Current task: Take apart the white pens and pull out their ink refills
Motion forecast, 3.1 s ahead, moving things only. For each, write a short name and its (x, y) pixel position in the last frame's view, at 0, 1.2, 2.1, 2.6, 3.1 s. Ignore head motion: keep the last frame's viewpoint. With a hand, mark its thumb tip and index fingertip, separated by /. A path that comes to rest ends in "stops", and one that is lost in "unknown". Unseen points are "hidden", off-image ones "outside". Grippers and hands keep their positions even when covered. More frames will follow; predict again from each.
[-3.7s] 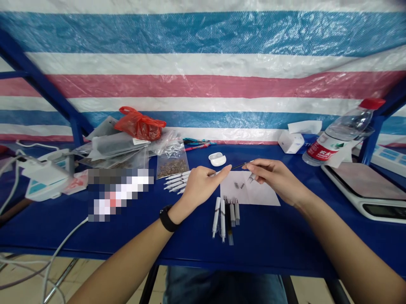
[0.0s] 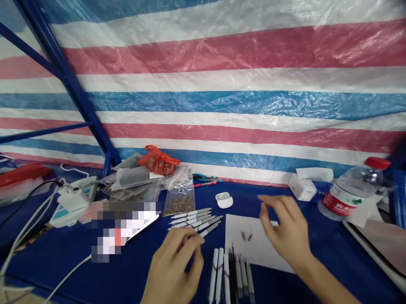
white pen: (208, 230) (234, 221) (229, 223) (234, 231) (230, 225)
grey pen grip section: (217, 224) (246, 217) (244, 218) (250, 229) (240, 219)
left hand: (195, 240)/(203, 239) (232, 224)/(229, 234) (234, 227)/(228, 231) (240, 234)/(235, 237) (233, 224)/(229, 233)
right hand: (269, 208)/(262, 204) (236, 207)/(247, 229) unknown

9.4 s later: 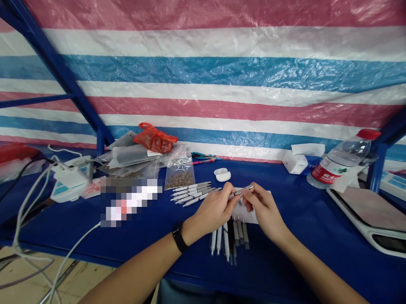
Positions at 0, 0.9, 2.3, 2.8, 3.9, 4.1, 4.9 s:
grey pen grip section: (247, 189) (249, 192) (246, 191) (248, 191) (259, 183) (276, 177) (256, 194)
right hand: (241, 187)/(249, 202) (241, 192)/(244, 192) (241, 191)/(244, 188) (240, 190)/(243, 192) (257, 182)/(262, 175) (280, 171)/(287, 171) (244, 191)/(247, 193)

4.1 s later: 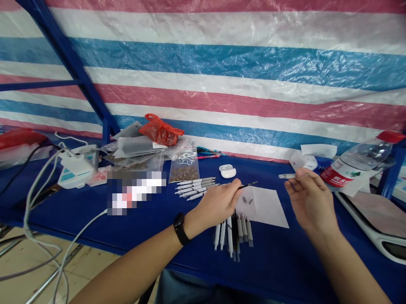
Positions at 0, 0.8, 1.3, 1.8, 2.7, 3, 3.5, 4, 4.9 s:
white pen: (237, 189) (239, 193) (231, 186) (232, 188) (218, 209) (214, 215) (214, 226) (217, 223) (217, 223)
grey pen grip section: (287, 177) (265, 193) (264, 198) (260, 199) (273, 197) (250, 223) (256, 224) (260, 233) (260, 233)
black ink refill: (247, 185) (248, 189) (240, 181) (241, 183) (258, 196) (240, 229) (238, 234) stops
small metal spring: (254, 182) (256, 188) (252, 200) (248, 204) stops
left hand: (241, 191)/(237, 195) (241, 195)/(239, 198) (233, 187)/(232, 190) (235, 189)/(234, 193) (229, 188)/(230, 191) (225, 191)/(225, 196) (226, 199)/(225, 201) (238, 194)/(232, 201) unknown
right hand: (294, 171)/(299, 171) (253, 189)/(254, 191) (253, 199)/(255, 204) (251, 196)/(252, 202) (265, 186)/(265, 190) (241, 210)/(244, 217) (249, 211)/(254, 215) (250, 221)/(248, 214) (249, 211)/(246, 211)

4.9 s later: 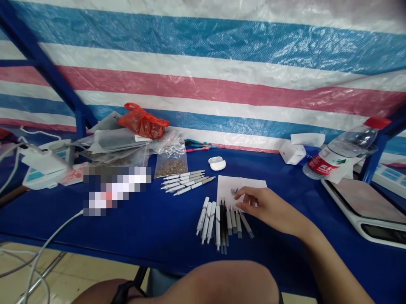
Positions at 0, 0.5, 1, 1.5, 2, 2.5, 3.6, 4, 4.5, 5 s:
white pen: (192, 186) (192, 186) (192, 186) (198, 185) (224, 185) (227, 178) (228, 180) (229, 180) (234, 192) (236, 177)
grey pen grip section: (208, 180) (208, 180) (208, 180) (210, 179) (237, 172) (238, 163) (238, 164) (237, 162) (246, 178) (249, 171)
right hand: (237, 202)/(235, 202) (237, 200)/(234, 201) (245, 192)/(241, 191) (251, 185)/(246, 187) (254, 185)/(269, 191) (244, 199)/(275, 210) (237, 192)/(258, 206) (248, 177)/(248, 186) (248, 178)/(248, 188) (243, 158)/(249, 184)

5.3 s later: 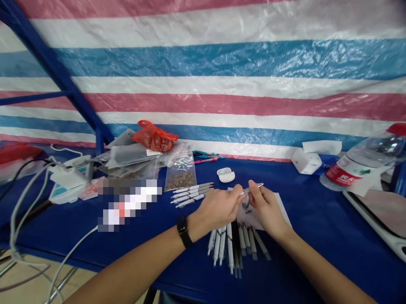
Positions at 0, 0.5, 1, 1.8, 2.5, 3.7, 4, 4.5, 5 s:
white pen: (245, 192) (242, 192) (242, 189) (243, 190) (242, 190) (241, 188) (237, 186) stops
grey pen grip section: (256, 187) (255, 188) (254, 186) (254, 188) (255, 189) (261, 184) (279, 175) (261, 183) (261, 192)
small metal spring: hidden hidden hidden hidden hidden hidden (253, 181) (249, 182) (252, 198)
left hand: (240, 196)/(237, 196) (240, 195)/(233, 196) (239, 193)/(238, 188) (239, 194)/(236, 194) (240, 196)/(236, 196) (237, 193)/(238, 192) (235, 190)/(237, 187) (235, 190)/(238, 187) (233, 189)/(235, 185)
right hand: (249, 178)/(256, 200) (248, 181)/(257, 203) (247, 184)/(248, 189) (242, 182)/(248, 202) (241, 188)/(244, 193) (250, 186)/(254, 180) (269, 172)/(274, 173) (251, 181)/(251, 184) (252, 196)/(255, 201)

